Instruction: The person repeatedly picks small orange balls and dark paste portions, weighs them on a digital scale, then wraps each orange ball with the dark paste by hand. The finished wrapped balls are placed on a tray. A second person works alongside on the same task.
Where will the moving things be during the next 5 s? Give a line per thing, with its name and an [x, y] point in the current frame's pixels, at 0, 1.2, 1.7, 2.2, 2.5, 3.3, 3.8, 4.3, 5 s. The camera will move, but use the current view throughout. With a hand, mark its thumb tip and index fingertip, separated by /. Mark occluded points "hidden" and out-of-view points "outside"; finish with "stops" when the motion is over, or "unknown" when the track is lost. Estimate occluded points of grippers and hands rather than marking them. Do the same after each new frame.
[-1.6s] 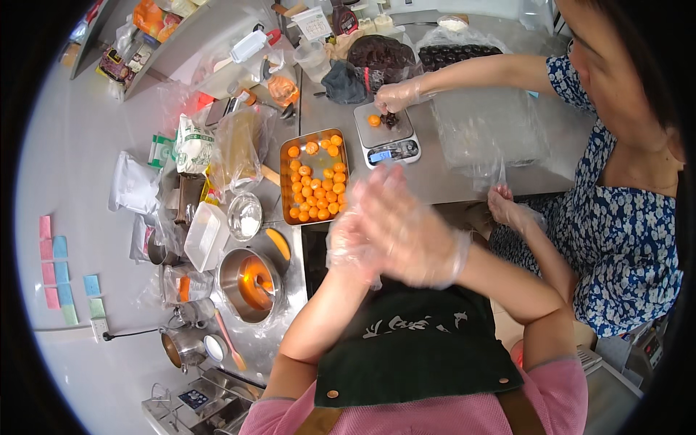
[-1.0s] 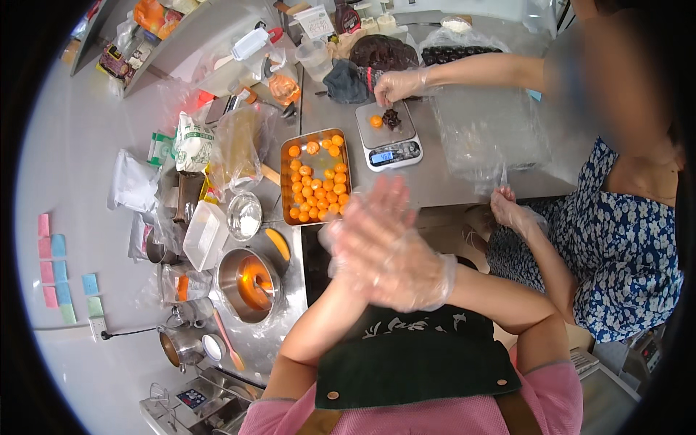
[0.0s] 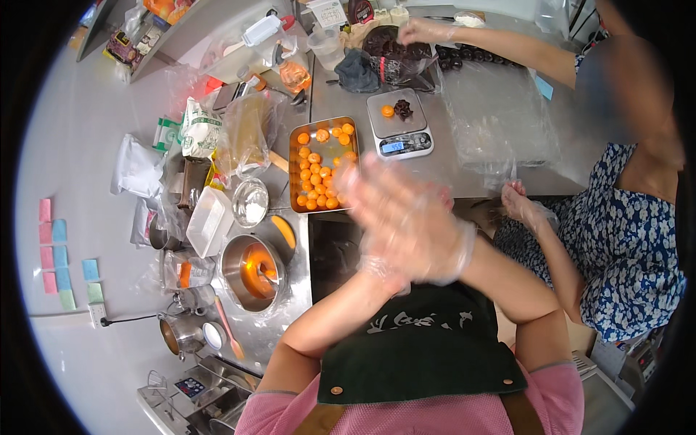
left hand: [385, 203]/[411, 179] [388, 192]/[420, 162] [375, 188]/[391, 158] [380, 198]/[409, 162] [368, 205]/[405, 177] [348, 193]/[393, 180] [392, 180]/[413, 174] [388, 193]/[413, 161] [408, 176]/[431, 164]
right hand: [372, 246]/[349, 197] [384, 220]/[377, 154] [372, 237]/[360, 176] [361, 267]/[341, 208] [355, 264]/[326, 209] [444, 218]/[425, 194] [397, 209]/[389, 175] [376, 226]/[367, 176] [399, 187]/[395, 141]

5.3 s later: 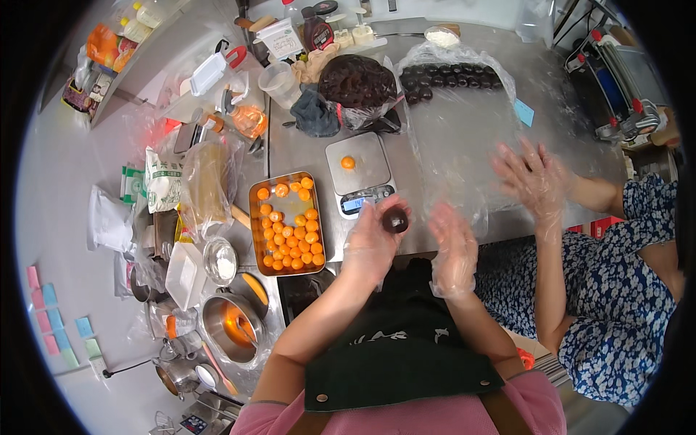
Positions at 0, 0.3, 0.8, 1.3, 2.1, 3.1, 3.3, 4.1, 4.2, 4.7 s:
smooth dark paste ball: [395, 221] [427, 200] [442, 109] [439, 100] [435, 94] stops
left hand: [365, 202]/[397, 199] [365, 203]/[395, 193] [317, 255]/[333, 254] [328, 261]/[338, 261] [312, 269]/[323, 265] [289, 306]/[299, 301] [286, 308]/[296, 302] [296, 311]/[305, 307] [297, 308]/[307, 303] [295, 313]/[304, 308]
right hand: [452, 218]/[445, 203] [441, 192]/[427, 187] [439, 117]/[444, 101] [436, 111]/[443, 91] [376, 141]/[374, 137] [348, 73]/[340, 71] [351, 70]/[345, 69] [363, 72]/[361, 54] [363, 83]/[354, 62] [366, 73]/[365, 72]

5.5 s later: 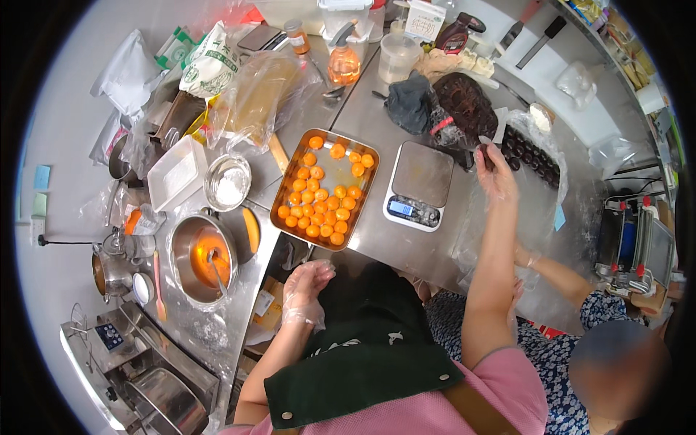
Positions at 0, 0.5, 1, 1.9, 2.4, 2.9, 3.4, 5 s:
dark paste portion: [486, 159] [473, 198] [458, 191] [435, 181] stops
small orange ball: [315, 142] [315, 142] [315, 142] [315, 142] [315, 142] [351, 146] [390, 151] [421, 171]
left hand: [309, 264]/[320, 263] [321, 263]/[330, 262] [317, 264]/[327, 264] [308, 268]/[319, 269] [297, 272]/[310, 272] [277, 288]/[287, 285] [277, 281]/[288, 280] [300, 274]/[308, 274]
right hand: [490, 148]/[488, 143] [472, 184]/[471, 176] [454, 171]/[454, 178] [437, 182]/[436, 164] [371, 174]/[368, 165] [328, 144]/[326, 141] [391, 157]/[398, 146] [499, 155]/[502, 152]

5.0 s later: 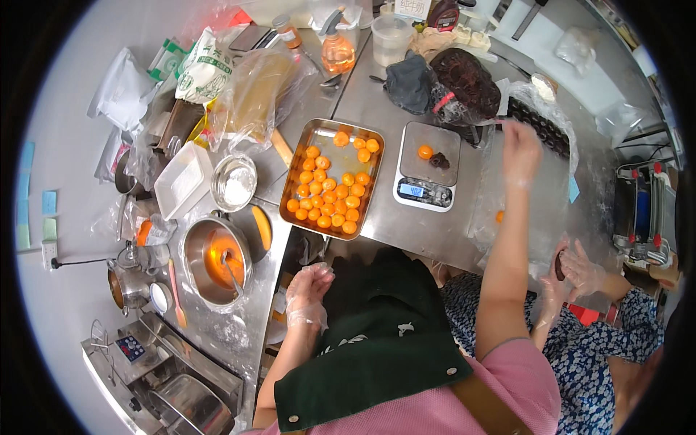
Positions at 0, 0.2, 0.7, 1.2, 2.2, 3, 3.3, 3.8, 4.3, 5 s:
right hand: [504, 128]/[507, 125] [483, 93]/[484, 88] [473, 96]/[471, 92] [467, 143]/[469, 137] [472, 163]/[470, 154] [492, 100]/[492, 98] [487, 107]/[486, 101] [478, 99]/[480, 95] [463, 153]/[466, 148] [454, 160]/[450, 152]

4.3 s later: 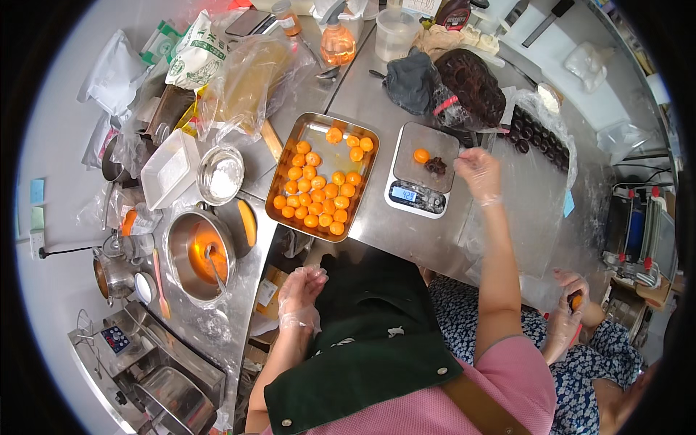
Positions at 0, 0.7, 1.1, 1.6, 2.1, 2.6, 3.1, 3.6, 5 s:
dark paste portion: [435, 165] [435, 165] [435, 165] [435, 165] [433, 166] [454, 164] [398, 243] hidden hidden
left hand: [300, 269]/[310, 269] [293, 274]/[304, 272] [294, 273]/[304, 271] [294, 273]/[305, 271] [297, 274]/[306, 273] [335, 249]/[344, 246] [396, 217]/[408, 215] [355, 235]/[365, 232] [404, 260]/[419, 210]
right hand: [459, 159]/[462, 154] [449, 165]/[445, 157] [471, 180]/[470, 171] [470, 179]/[469, 169] [434, 173]/[437, 153] [452, 164]/[453, 153] [397, 253]/[411, 219] [450, 177]/[449, 176] [438, 216]/[431, 205]

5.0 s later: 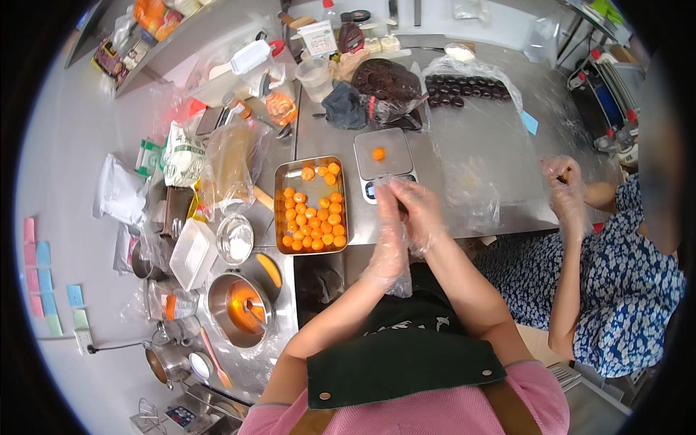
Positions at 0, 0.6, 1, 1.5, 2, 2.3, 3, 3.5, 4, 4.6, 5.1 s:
dark paste portion: hidden [419, 189] [364, 190] [386, 205] hidden hidden hidden hidden hidden hidden hidden
left hand: [367, 211]/[376, 182] [409, 203]/[406, 173] [353, 160]/[357, 157] [367, 185]/[390, 188] [378, 234]/[387, 196] [378, 191]/[395, 169] [320, 234]/[344, 177] [360, 217]/[386, 186] [340, 224]/[374, 185] [318, 220]/[358, 179] [326, 233]/[370, 183]
right hand: [398, 182]/[392, 179] [451, 170]/[386, 173] [469, 188]/[416, 189] [451, 198]/[409, 199] [455, 171]/[453, 199] [397, 227]/[396, 195] [344, 258]/[324, 207] [358, 230]/[363, 174] [344, 252]/[328, 197] [343, 252]/[333, 196] [327, 271]/[306, 215]

